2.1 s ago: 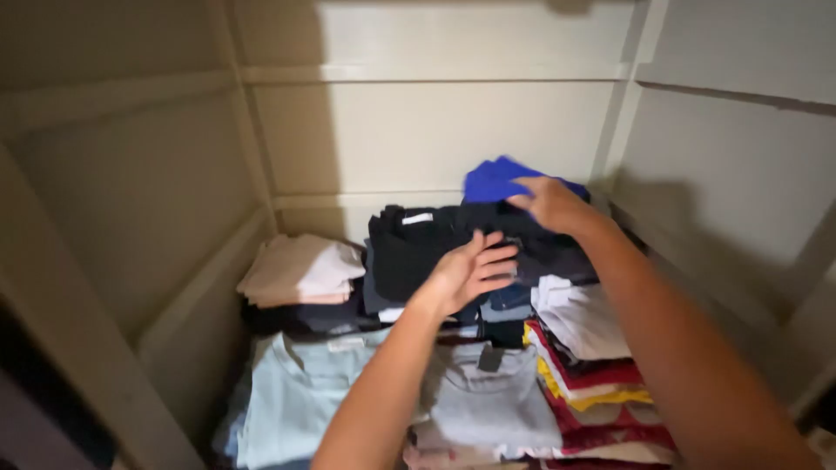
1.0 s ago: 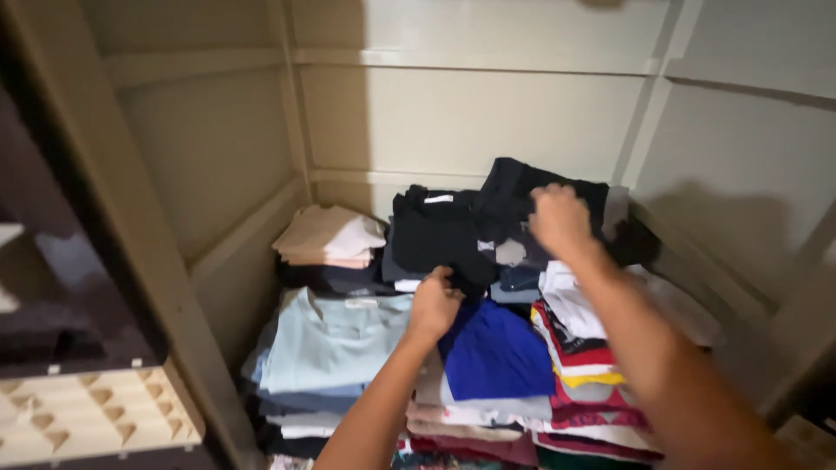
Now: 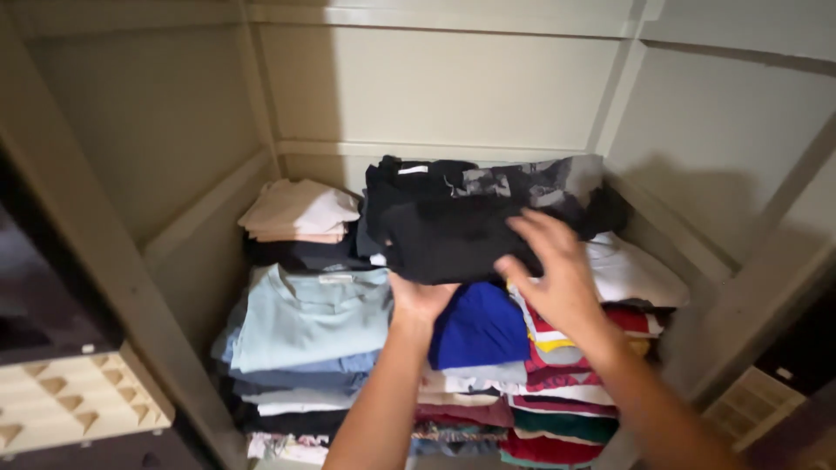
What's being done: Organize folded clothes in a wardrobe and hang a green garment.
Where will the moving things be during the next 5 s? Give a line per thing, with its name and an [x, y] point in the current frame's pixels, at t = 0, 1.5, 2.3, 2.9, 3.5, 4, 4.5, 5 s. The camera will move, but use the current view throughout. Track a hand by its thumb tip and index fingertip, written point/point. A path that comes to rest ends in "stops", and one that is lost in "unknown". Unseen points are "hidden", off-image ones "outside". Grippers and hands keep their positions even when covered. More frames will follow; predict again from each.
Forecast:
folded black garment: [455, 240] [378, 329] [378, 329] [378, 329] [378, 329] [378, 329] [378, 329] [407, 312]
pale pink, peach and navy clothes stack: [299, 213] [245, 227] [239, 210] [248, 228] [281, 209] [368, 139] [457, 174] [465, 165]
left hand: [388, 234]/[432, 213] [243, 267]/[268, 255] [217, 227]/[262, 204] [213, 226]/[234, 208] [293, 247]/[306, 241] [322, 135]/[370, 117] [416, 176]/[416, 174] [371, 295]/[364, 296]
right hand: [491, 278]/[499, 230] [287, 267]/[260, 221] [279, 232]/[259, 187] [271, 252]/[255, 216] [299, 218]/[295, 202] [400, 169]/[377, 127] [467, 220]/[447, 177] [411, 285]/[407, 249]

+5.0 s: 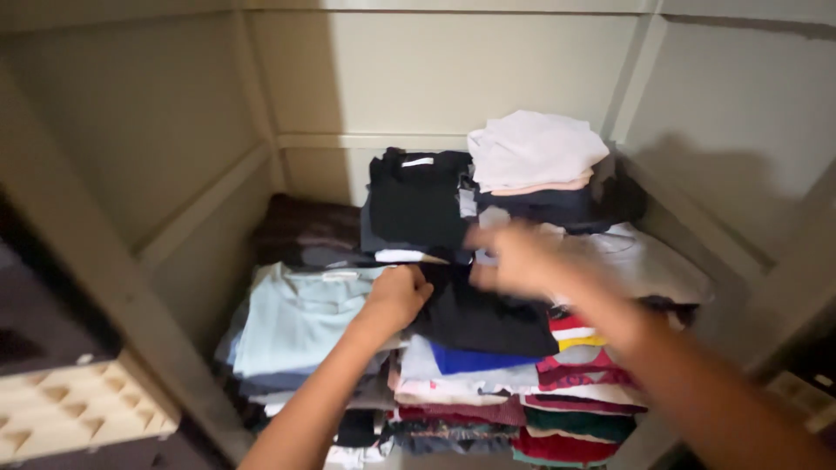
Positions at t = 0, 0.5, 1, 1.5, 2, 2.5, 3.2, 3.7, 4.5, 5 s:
folded royal blue garment: [477, 360] [477, 360] [477, 360] [477, 360] [477, 360] [448, 333] [407, 295] [413, 284] [347, 238] [295, 180]
folded black garment: [481, 313] [469, 296] [479, 283] [390, 188] [297, 215] [297, 215] [263, 200] stops
left hand: [430, 287]/[421, 288] [448, 253]/[427, 258] [465, 242]/[453, 245] [368, 167]/[370, 161] [258, 200]/[247, 192] [297, 203]/[298, 194] [325, 194]/[318, 179] [415, 304]/[437, 311] [300, 199]/[345, 206] [290, 150]/[281, 142]
right hand: [477, 280]/[471, 240] [480, 321]/[468, 268] [479, 298]/[477, 255] [464, 183]/[446, 193] [340, 209]/[359, 209] [317, 197]/[332, 198] [388, 260]/[388, 255] [435, 293]/[430, 278] [402, 216]/[399, 187] [329, 190]/[330, 179]

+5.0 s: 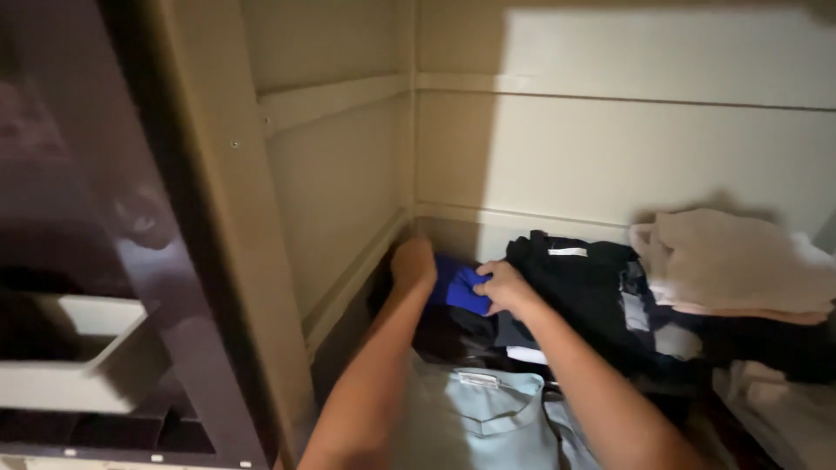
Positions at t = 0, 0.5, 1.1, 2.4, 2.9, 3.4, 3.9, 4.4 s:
folded royal blue garment: [455, 285] [435, 294] [447, 283] stops
pale pink, peach and navy clothes stack: [734, 266] [734, 266] [734, 266] [652, 290] [695, 265] [478, 246] [461, 249] [448, 237]
left hand: [439, 230]/[430, 219] [433, 270]/[429, 261] [565, 301]/[571, 296] [704, 382]/[717, 338] [624, 258]/[670, 247] [420, 213]/[451, 209] [407, 231]/[427, 230] [390, 259]/[395, 253]
right hand: [472, 283]/[474, 268] [447, 280]/[447, 268] [759, 306]/[760, 301] [703, 283]/[707, 280] [764, 261]/[754, 264] [522, 243]/[509, 243] [486, 243]/[481, 246] [469, 226]/[481, 223]

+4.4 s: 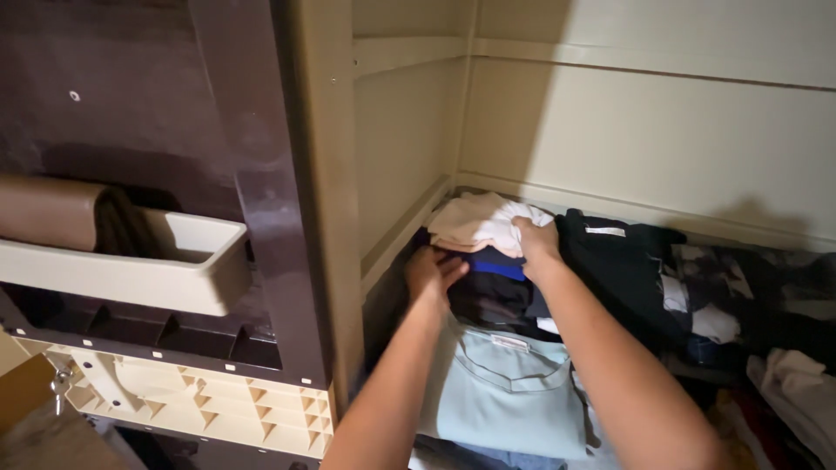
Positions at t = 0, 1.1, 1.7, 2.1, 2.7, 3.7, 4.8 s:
pale pink, peach and navy clothes stack: [486, 227] [476, 229] [464, 239] [471, 263] [477, 241] [488, 222] [502, 246]
folded light blue shirt: [503, 389] [503, 389] [503, 389] [503, 389] [503, 389] [503, 389] [467, 347]
left hand: [429, 246]/[432, 241] [480, 217]/[477, 212] [470, 230]/[465, 228] [478, 252]/[484, 251] [487, 242]/[480, 230] [487, 227]/[483, 217] [435, 318]/[469, 312]
right hand: [513, 218]/[524, 215] [496, 228]/[492, 221] [481, 290]/[474, 248] [487, 261]/[488, 249] [460, 322]/[458, 325] [477, 300]/[485, 306] [501, 411]/[496, 353]

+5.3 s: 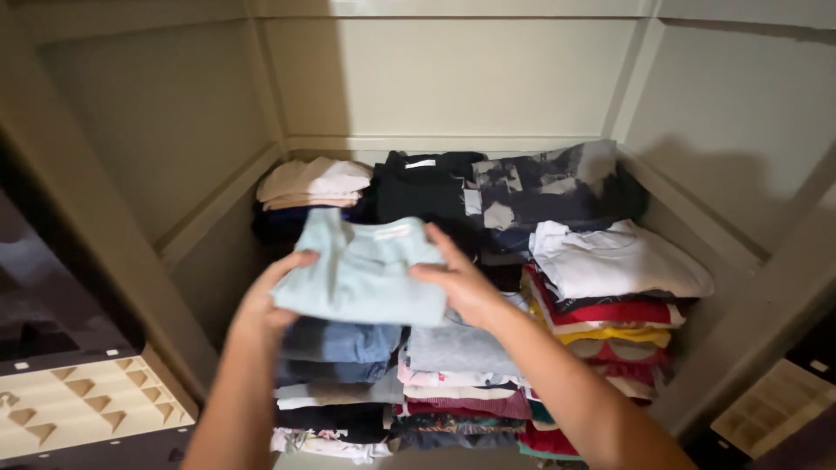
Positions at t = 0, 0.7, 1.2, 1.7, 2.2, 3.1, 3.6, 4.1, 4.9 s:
folded light blue shirt: [363, 272] [382, 306] [382, 306] [382, 306] [382, 306] [382, 306] [334, 299] [353, 290] [401, 168]
folded light gray shirt: [464, 342] [465, 284] [450, 228] [354, 143] [336, 161] [339, 162] [331, 172] stops
left hand: [311, 258]/[327, 249] [414, 283]/[458, 308] [375, 213]/[437, 204] [306, 90]/[283, 89] [322, 144]/[312, 147] [300, 162]/[295, 148] [281, 291]/[269, 292] [303, 277]/[287, 293] [369, 131]/[380, 110]
right hand: [413, 272]/[428, 228] [471, 299]/[465, 263] [504, 219]/[522, 189] [386, 138]/[399, 104] [331, 144]/[334, 131] [346, 189]/[346, 167] [376, 276]/[376, 264] [397, 289]/[401, 276] [440, 203]/[416, 202]

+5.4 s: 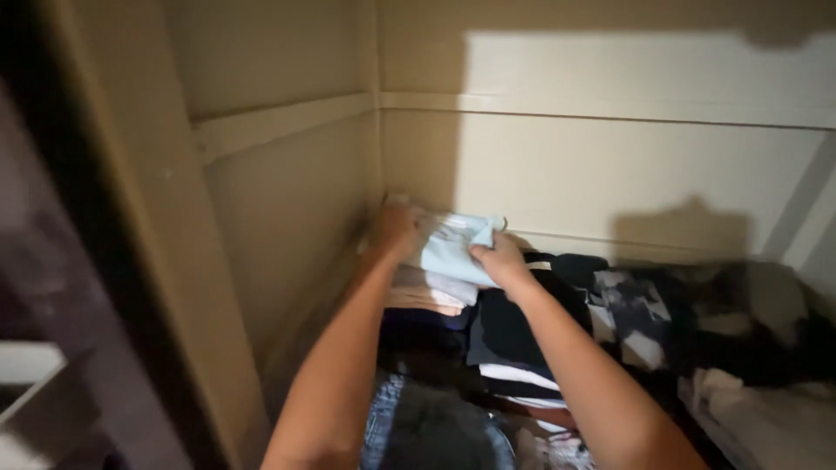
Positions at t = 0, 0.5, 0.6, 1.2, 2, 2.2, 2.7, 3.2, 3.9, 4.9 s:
folded light blue shirt: [441, 244] [416, 245] [416, 244] [417, 226] stops
black shirt with white label: [529, 317] [529, 317] [529, 317] [487, 272] [510, 290] [509, 291] [519, 291] [502, 293] [496, 281] [496, 281]
left hand: [412, 214]/[413, 213] [390, 228]/[386, 235] [390, 227]/[386, 233] [459, 333]/[447, 325] [524, 350]/[527, 343] [547, 357]/[544, 360] [519, 287]/[519, 270] [492, 269]/[487, 258] [608, 421]/[612, 418] outside
right hand: [473, 247]/[476, 236] [430, 249]/[436, 230] [449, 270]/[459, 241] [486, 319]/[476, 268] [535, 307]/[514, 281] [534, 309]/[511, 286] [529, 274]/[538, 247] [502, 271]/[506, 261] [728, 462]/[694, 385] outside

